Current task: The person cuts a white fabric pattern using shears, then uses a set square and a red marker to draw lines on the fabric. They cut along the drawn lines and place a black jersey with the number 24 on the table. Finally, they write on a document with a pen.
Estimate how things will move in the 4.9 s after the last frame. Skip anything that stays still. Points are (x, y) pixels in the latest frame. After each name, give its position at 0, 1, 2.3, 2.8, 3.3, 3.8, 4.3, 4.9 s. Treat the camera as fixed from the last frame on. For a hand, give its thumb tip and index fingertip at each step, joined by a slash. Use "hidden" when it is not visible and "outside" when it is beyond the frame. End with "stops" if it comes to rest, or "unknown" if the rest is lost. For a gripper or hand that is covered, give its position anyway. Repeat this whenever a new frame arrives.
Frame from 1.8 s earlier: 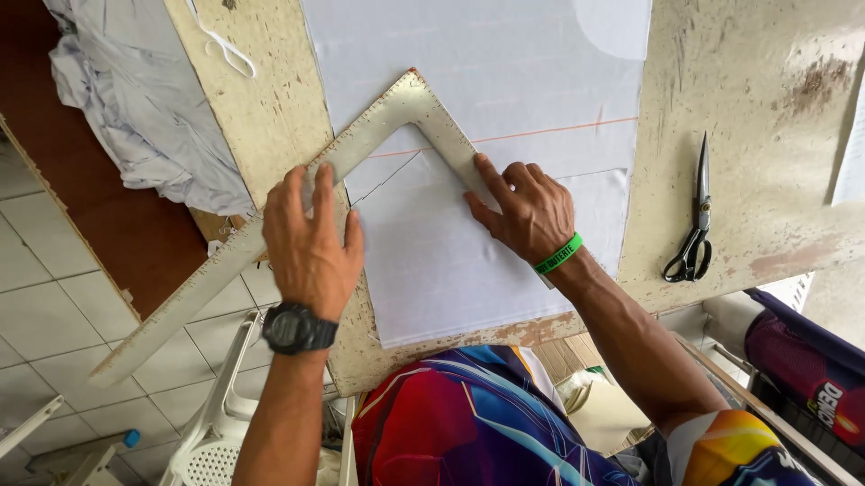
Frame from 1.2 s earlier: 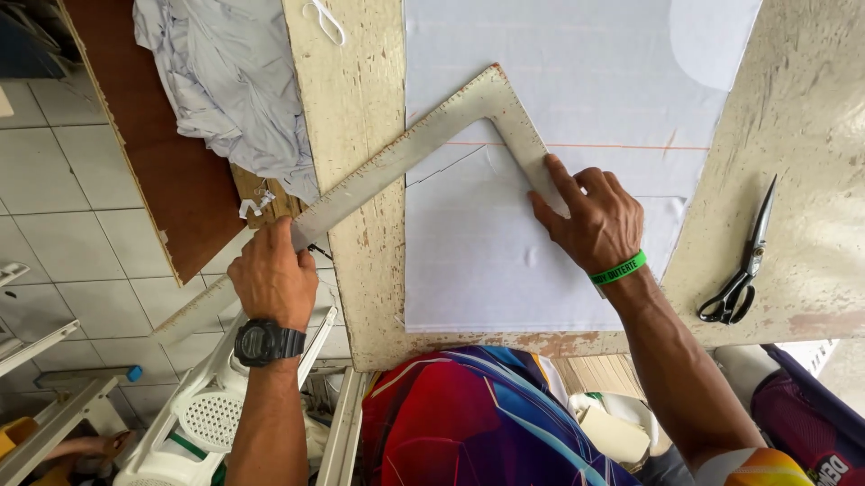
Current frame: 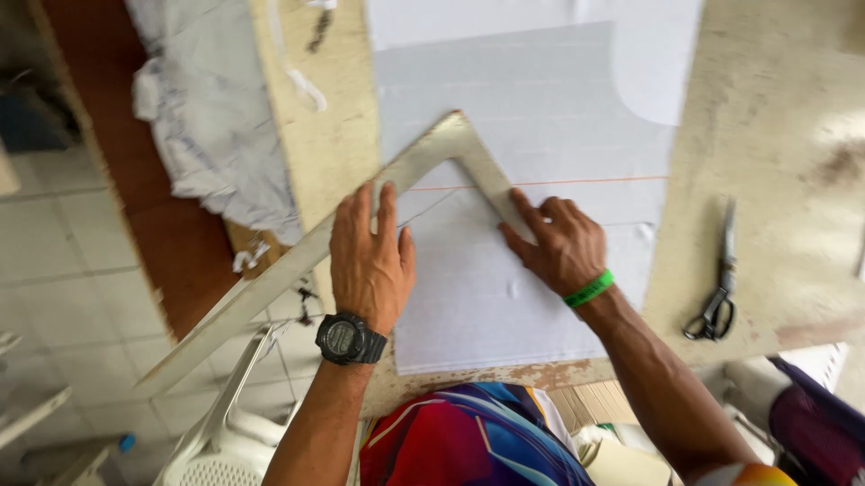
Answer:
metal L-shaped set square: (432, 146) (429, 146) (367, 192) (422, 141) (413, 150) (413, 151) (410, 150) (456, 148)
red tailor's chalk marker: hidden hidden (375, 163) (447, 102) (446, 90) (451, 98) (436, 63) hidden
left hand: (398, 229)/(384, 186) (449, 209)/(406, 176) (453, 205)/(405, 171) (455, 201)/(403, 167) (487, 180)/(439, 132) (488, 180)/(440, 121) (489, 182)/(439, 114) (453, 195)/(425, 127)
right hand: (504, 226)/(515, 195) (563, 245)/(555, 207) (390, 156)/(384, 159) (477, 82)/(446, 94) (474, 77)/(459, 83) (460, 109)/(452, 88) (451, 85)/(447, 59) (536, 293)/(548, 294)

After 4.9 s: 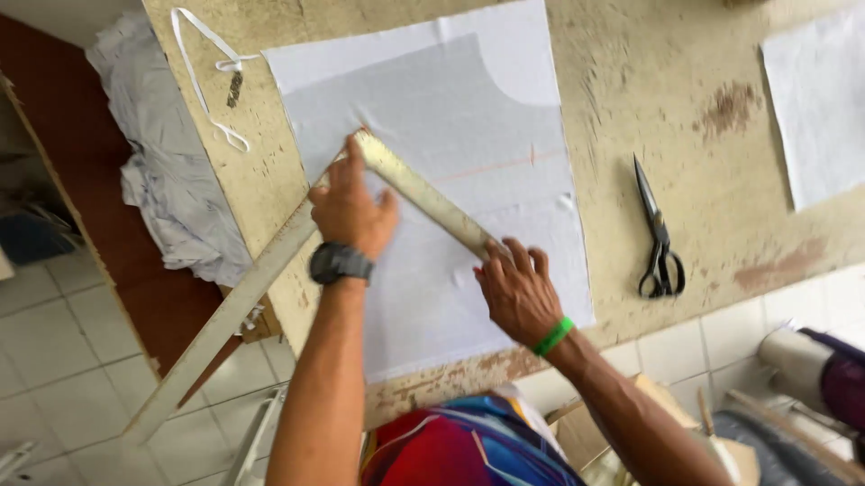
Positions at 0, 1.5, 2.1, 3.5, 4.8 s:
metal L-shaped set square: (368, 151) (603, 203) (583, 193) stops
red tailor's chalk marker: hidden (739, 180) (476, 124) (381, 140) (389, 44)
left hand: (383, 197)/(342, 141) (518, 313)/(491, 289) (337, 170)/(306, 136) (495, 186)/(476, 156) (501, 195)/(480, 165)
right hand: (475, 268)/(488, 268) (744, 186)/(742, 182) (473, 123)/(457, 123) (376, 136)/(377, 134) (383, 37)/(386, 25)

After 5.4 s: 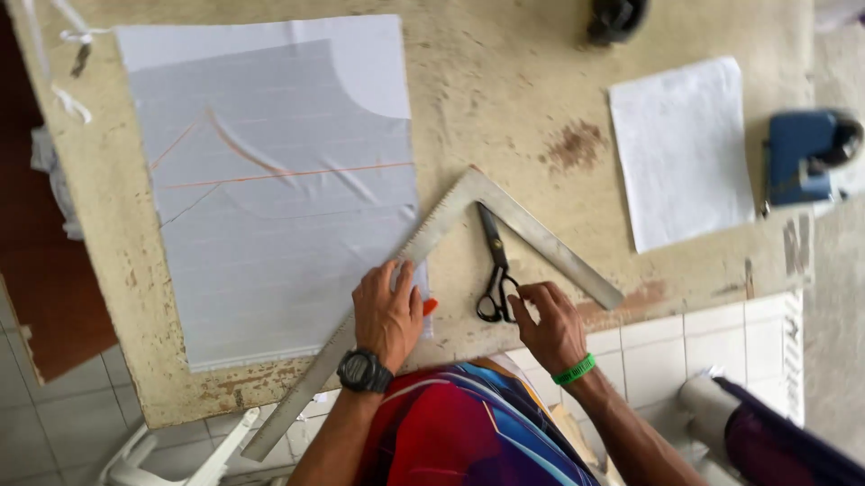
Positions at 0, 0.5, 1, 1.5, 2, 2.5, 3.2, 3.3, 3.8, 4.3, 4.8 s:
black tailor's shears: (497, 266) (497, 250) (580, 290) (521, 160) (473, 151) (460, 157) (425, 155) (416, 157) (389, 160) (362, 179) (337, 197)
left hand: (414, 289)/(410, 262) (423, 251)/(417, 216) (424, 178)/(411, 139) (429, 206)/(430, 180) (405, 197)/(392, 175) (407, 200)/(391, 179) (404, 200)/(387, 178) (404, 199)/(385, 178) (394, 201)/(378, 181) (341, 219)/(331, 203) (118, 173)/(92, 157)
right hand: (498, 302)/(506, 291) (490, 308)/(500, 270) (591, 336)/(587, 357) (553, 195)/(556, 160) (511, 173)/(501, 149) (501, 177)/(490, 154) (460, 177)/(455, 150) (452, 180)/(446, 153) (422, 189)/(421, 161) (393, 214)/(401, 186) (357, 240)/(381, 213)

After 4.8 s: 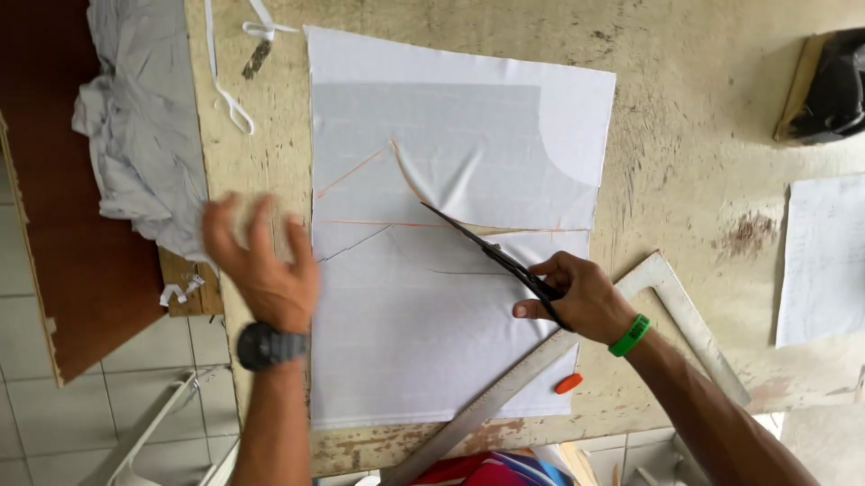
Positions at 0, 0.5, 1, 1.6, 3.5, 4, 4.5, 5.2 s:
black tailor's shears: (500, 258) (466, 251) (429, 234) (417, 214) (457, 112) (440, 114) (412, 131) (421, 144)
left hand: (289, 213)/(271, 194) (250, 169)/(201, 145) (253, 166)/(215, 143) (255, 160)/(214, 138) unknown
right hand: (518, 310)/(534, 277) (469, 309)/(494, 286) (417, 289)/(453, 273) (399, 257)/(435, 253) (503, 111)/(470, 87) (480, 117)/(454, 95) (455, 139)/(428, 109) (484, 158)/(433, 109)

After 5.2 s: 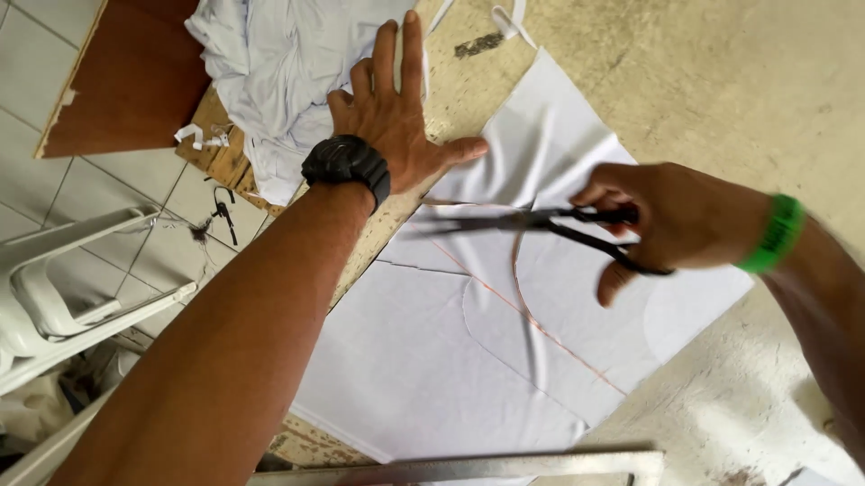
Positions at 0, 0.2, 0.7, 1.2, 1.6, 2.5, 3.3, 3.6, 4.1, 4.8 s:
metal L-shaped set square: (588, 464) (588, 464) (588, 464) (588, 464) (588, 464) (588, 464) outside outside outside outside
black tailor's shears: (543, 221) (648, 332) outside outside outside outside stops
red tailor's chalk marker: outside outside outside outside outside outside outside outside outside (604, 397)
black number 24 jersey fabric with white reverse: (459, 331) (459, 331) (459, 331) (459, 331) (459, 331) (459, 331) (459, 331) (461, 365) (491, 252) (504, 218)
white fabric offcut: (595, 250) (595, 250) (644, 264) (797, 462) outside outside hidden hidden hidden hidden
left hand: (489, 141)/(410, 13) (484, 141)/(408, 11) (639, 286)/(637, 163) (763, 452)/(802, 444) outside outside (277, 329)/(282, 334) (531, 359)/(560, 321) (599, 219)/(593, 127) (486, 116)/(489, 116)
right hand: (609, 300)/(587, 209) (668, 434)/(684, 358) outside outside outside outside outside (713, 401)/(777, 402) (808, 351)/(838, 354) (612, 401)/(618, 402)

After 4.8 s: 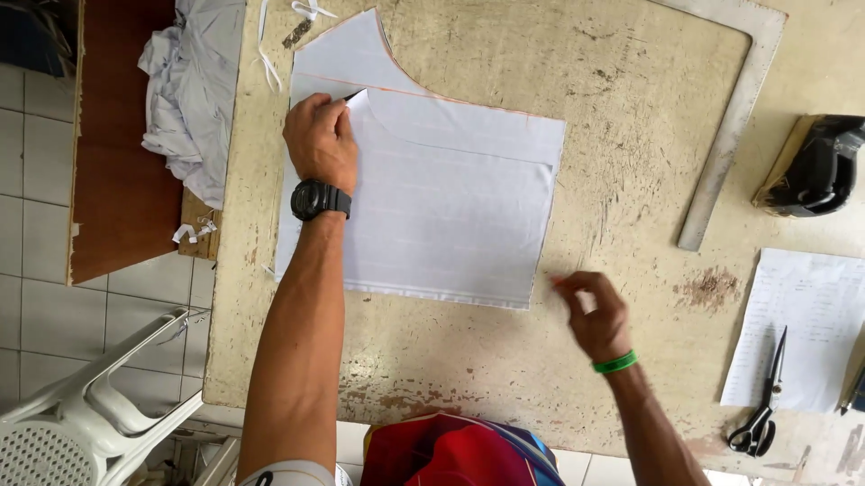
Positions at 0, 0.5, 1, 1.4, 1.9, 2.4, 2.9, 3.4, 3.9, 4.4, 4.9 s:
red tailor's chalk marker: (558, 283) (627, 269) stops
black number 24 jersey fabric with white reverse: (419, 182) (411, 218) (402, 244) (422, 276) stops
pen with black cap: (853, 389) (853, 389) (853, 389) (853, 389) (853, 389) (853, 389) (853, 389) (863, 372) (856, 365) outside (823, 391)
left hand: (343, 106)/(343, 104) (377, 367)/(372, 353) (375, 372)/(351, 345) (449, 379)/(425, 352) (611, 429)/(630, 404) (603, 443)/(597, 413) (604, 444)/(593, 405) (602, 443)/(587, 403) (604, 446)/(587, 404) (613, 449)/(596, 406) (741, 399)/(749, 357)
right hand: (559, 281)/(562, 279) (589, 349)/(597, 338) (485, 383)/(482, 371) (534, 447)/(543, 407) (805, 442)/(819, 416) (821, 423)/(835, 411) (790, 408)/(816, 393) (850, 402)/(847, 397) (850, 401)/(859, 391) outside (786, 396)/(808, 387)

